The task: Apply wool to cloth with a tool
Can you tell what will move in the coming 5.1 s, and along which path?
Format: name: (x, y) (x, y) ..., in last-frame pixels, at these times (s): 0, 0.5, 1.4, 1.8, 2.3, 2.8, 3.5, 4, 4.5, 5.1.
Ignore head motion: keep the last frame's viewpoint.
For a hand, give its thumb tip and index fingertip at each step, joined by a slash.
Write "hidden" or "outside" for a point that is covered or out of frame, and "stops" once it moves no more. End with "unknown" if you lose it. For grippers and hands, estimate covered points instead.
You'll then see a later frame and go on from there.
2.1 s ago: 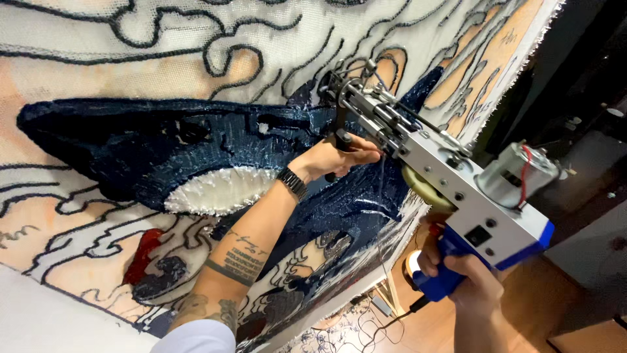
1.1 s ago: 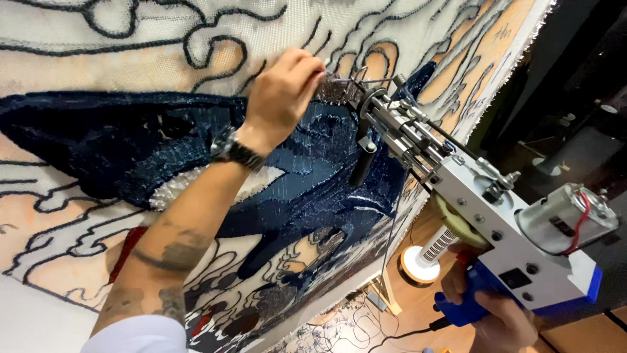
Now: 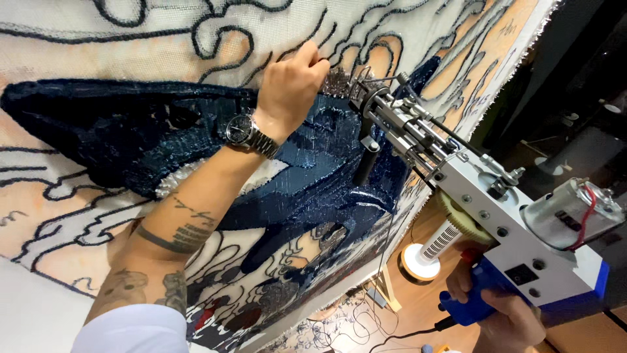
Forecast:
silver and blue tufting gun: (493, 218) (501, 222) (507, 234) (486, 206) (472, 184) (450, 163) (444, 168) (446, 167) (451, 162) (470, 185)
left hand: (320, 59)/(309, 82) (343, 107)/(329, 114) (319, 162)/(329, 163) (353, 174)/(352, 149) (377, 164)/(373, 152) (364, 151)/(359, 141) (368, 151)/(356, 141) (368, 149)/(355, 141) (375, 144)/(359, 132) (386, 147)/(386, 141)
right hand: (493, 293)/(485, 231) (498, 298)/(472, 259) (509, 312)/(475, 263) (489, 281)/(453, 238) (483, 258)/(456, 223) (456, 232)/(442, 196) (447, 230)/(433, 193) (438, 224)/(429, 198) (442, 231)/(426, 198) (468, 253)/(443, 219)

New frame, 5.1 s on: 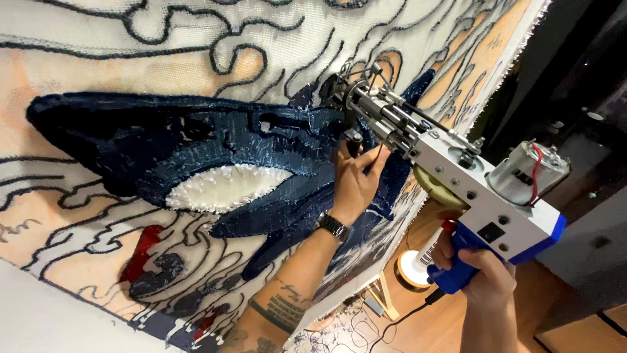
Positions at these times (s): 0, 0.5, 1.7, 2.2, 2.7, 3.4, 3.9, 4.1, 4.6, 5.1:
silver and blue tufting gun: (467, 188) (485, 200) (467, 185) (453, 172) (444, 167) (459, 179) (484, 200) (485, 201) (472, 192) (450, 171)
left hand: (386, 153)/(386, 147) (397, 172)/(396, 153) (384, 175)/(387, 165) (378, 168)/(377, 155) (377, 160)/(371, 145) (389, 161)/(384, 152) (395, 165)/(397, 159) (398, 170)/(400, 163) (388, 175)/(390, 168) (380, 166)/(378, 157)
right hand: (468, 253)/(442, 221) (489, 269)/(456, 229) (471, 250)/(456, 226) (454, 232)/(435, 207) (446, 230)/(424, 201) (456, 246)/(433, 208) (484, 264)/(459, 226) (484, 261)/(455, 229) (478, 253)/(465, 212) (454, 234)/(432, 198)

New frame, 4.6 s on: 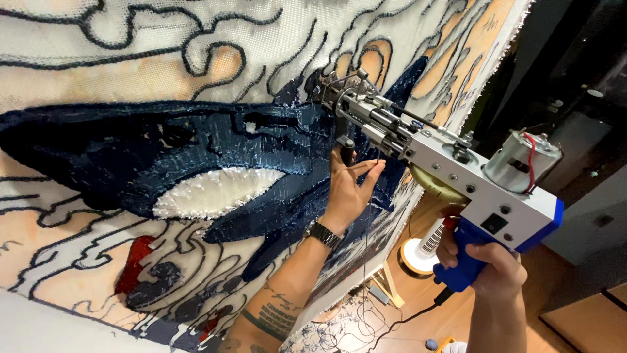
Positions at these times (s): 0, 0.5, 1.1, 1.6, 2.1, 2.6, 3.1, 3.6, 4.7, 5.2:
silver and blue tufting gun: (467, 182) (445, 162) (441, 159) (481, 191) (469, 183) (445, 164) (445, 162) (481, 191) (439, 161) (446, 165)
left hand: (382, 169)/(384, 161) (373, 159)/(371, 150) (371, 143)/(365, 132) (387, 161)/(393, 153) (383, 168)/(386, 161) (376, 159)/(373, 149) (373, 148)/(368, 138) (391, 161)/(393, 157) (373, 152)/(370, 144) (374, 147)/(369, 142)
right hand: (475, 246)/(461, 203) (450, 228)/(426, 191) (443, 226)/(422, 191) (487, 252)/(457, 222) (477, 247)/(457, 216) (452, 233)/(432, 199) (448, 231)/(427, 196) (484, 250)/(457, 214) (442, 226)/(422, 195) (449, 230)/(427, 195)

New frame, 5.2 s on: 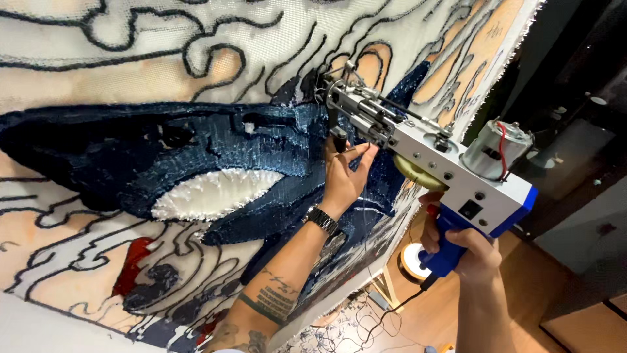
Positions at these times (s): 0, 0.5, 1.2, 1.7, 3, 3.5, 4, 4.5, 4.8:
silver and blue tufting gun: (447, 172) (437, 170) (494, 200) (514, 207) (459, 169) (441, 162) (458, 176) (498, 200) (478, 185)
left hand: (374, 151)/(369, 147) (370, 149)/(365, 144) (398, 163)/(399, 156) (407, 164)/(410, 155) (379, 169)/(377, 168) (377, 157)/(375, 146) (391, 154)/(381, 145) (405, 162)/(404, 158) (399, 164)/(395, 160)
right hand: (449, 237)/(427, 201) (440, 234)/(421, 204) (496, 263)/(470, 228) (510, 276)/(476, 236) (470, 236)/(455, 197) (444, 230)/(425, 203) (458, 245)/(438, 207) (501, 268)/(472, 232) (484, 257)/(456, 225)

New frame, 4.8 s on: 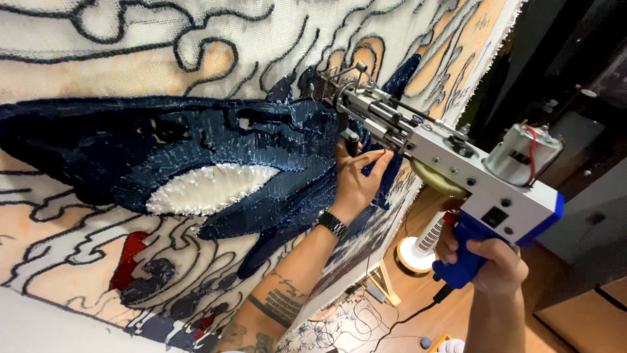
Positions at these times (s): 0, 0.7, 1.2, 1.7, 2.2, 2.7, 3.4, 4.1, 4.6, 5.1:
silver and blue tufting gun: (467, 176) (438, 154) (444, 159) (437, 156) (489, 187) (475, 182) (458, 163) (435, 153) (451, 166) (487, 187)
left hand: (391, 157)/(387, 153) (379, 142)/(374, 137) (376, 140)/(370, 136) (373, 133)/(367, 131) (393, 154)/(394, 158) (390, 156)/(386, 156) (385, 148)/(378, 144) (375, 137)/(368, 133) (377, 139)/(376, 137) (403, 153)/(394, 147)
right hand: (473, 246)/(446, 215) (444, 222)/(421, 190) (448, 226)/(422, 210) (442, 226)/(421, 196) (493, 257)/(457, 218) (485, 248)/(457, 216) (466, 227)/(449, 194) (434, 215)/(417, 190) (453, 227)/(431, 196) (489, 250)/(461, 216)

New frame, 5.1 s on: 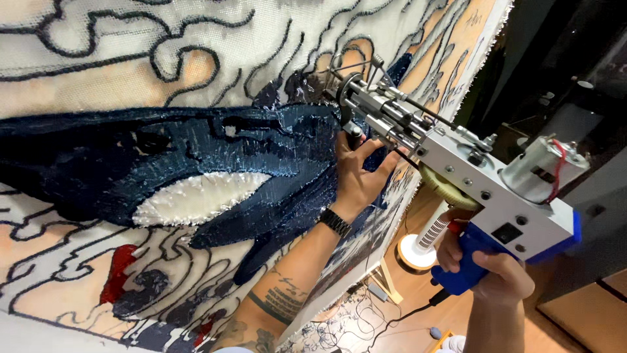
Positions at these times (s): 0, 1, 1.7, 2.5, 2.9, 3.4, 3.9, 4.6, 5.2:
silver and blue tufting gun: (478, 187) (465, 173) (438, 151) (445, 164) (479, 179) (493, 185) (469, 171) (441, 152) (448, 162)
left hand: (395, 154)/(385, 148) (375, 161)/(382, 151) (371, 151)/(370, 141) (373, 140)/(364, 137) (383, 154)/(387, 149) (393, 155)/(395, 150) (381, 156)/(387, 151) (370, 140)/(368, 137) (370, 141)/(369, 135)
right hand: (481, 252)/(452, 218) (473, 246)/(444, 205) (444, 215)/(425, 181) (448, 233)/(427, 203) (483, 247)/(455, 214) (498, 257)/(465, 221) (479, 243)/(448, 204) (444, 223)/(418, 189) (453, 233)/(427, 200)

